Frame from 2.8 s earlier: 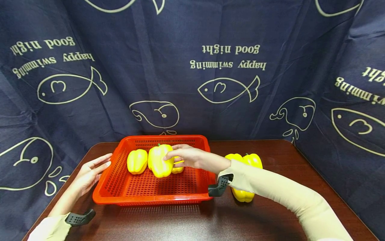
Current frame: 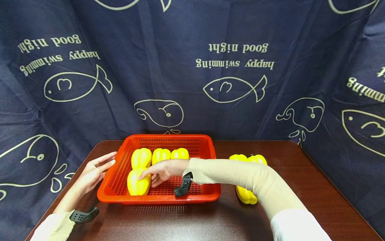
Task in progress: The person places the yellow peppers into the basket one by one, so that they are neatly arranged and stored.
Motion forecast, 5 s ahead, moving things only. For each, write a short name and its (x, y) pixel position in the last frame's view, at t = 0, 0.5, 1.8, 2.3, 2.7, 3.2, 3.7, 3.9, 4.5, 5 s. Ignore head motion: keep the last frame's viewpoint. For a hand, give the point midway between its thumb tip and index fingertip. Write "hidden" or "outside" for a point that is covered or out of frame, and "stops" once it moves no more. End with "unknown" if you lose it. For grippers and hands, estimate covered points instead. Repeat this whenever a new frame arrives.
right hand: (141, 180) (139, 180) (148, 170) (152, 162) (159, 160) (173, 158) (194, 156) (203, 156) (222, 157) (237, 161)

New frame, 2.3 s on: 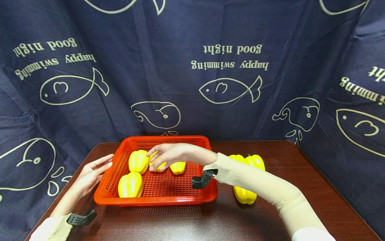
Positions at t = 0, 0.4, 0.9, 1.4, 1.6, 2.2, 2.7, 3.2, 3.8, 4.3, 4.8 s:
right hand: (148, 164) (155, 162) (169, 159) (190, 157) (199, 157) (218, 158) (233, 161) (247, 160) (263, 161) stops

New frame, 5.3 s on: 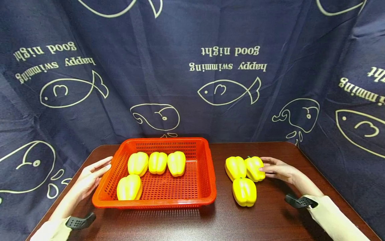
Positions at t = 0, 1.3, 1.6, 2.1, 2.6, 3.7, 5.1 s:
yellow bell pepper: (254, 169) (254, 169) (255, 170) (255, 170) (260, 168) (258, 164) (235, 160)
right hand: (261, 165) (258, 166) (258, 166) (260, 165) (265, 164) (263, 159) (240, 151)

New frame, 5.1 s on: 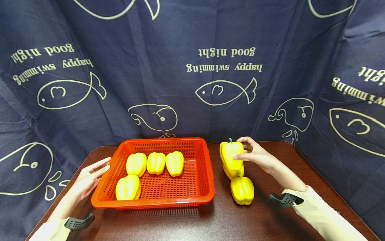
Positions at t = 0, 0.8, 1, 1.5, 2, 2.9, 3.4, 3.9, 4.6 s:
yellow bell pepper: (232, 155) (209, 156) (203, 158) (191, 165) (182, 165) (165, 174) (160, 177) (157, 181) (155, 182)
right hand: (237, 150) (214, 150) (208, 151) (194, 158) (186, 159) (169, 166) (163, 170) (160, 175) (156, 178)

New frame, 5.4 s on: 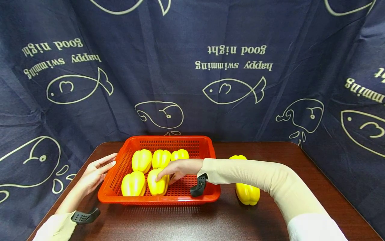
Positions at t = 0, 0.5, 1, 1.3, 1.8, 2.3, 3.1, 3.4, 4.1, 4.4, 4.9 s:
right hand: (158, 179) (160, 179) (166, 172) (171, 165) (184, 157) (204, 151) (231, 153) (241, 156) (254, 168) (254, 177) (251, 185)

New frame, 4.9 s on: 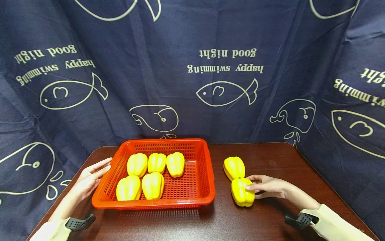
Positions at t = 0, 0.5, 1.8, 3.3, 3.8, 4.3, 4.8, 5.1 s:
yellow bell pepper: (242, 192) (243, 192) (243, 193) (215, 168) (201, 165) (188, 164) (178, 167) (175, 170)
right hand: (246, 186) (243, 188) (244, 190) (218, 164) (202, 161) (189, 162) (180, 166) (176, 169)

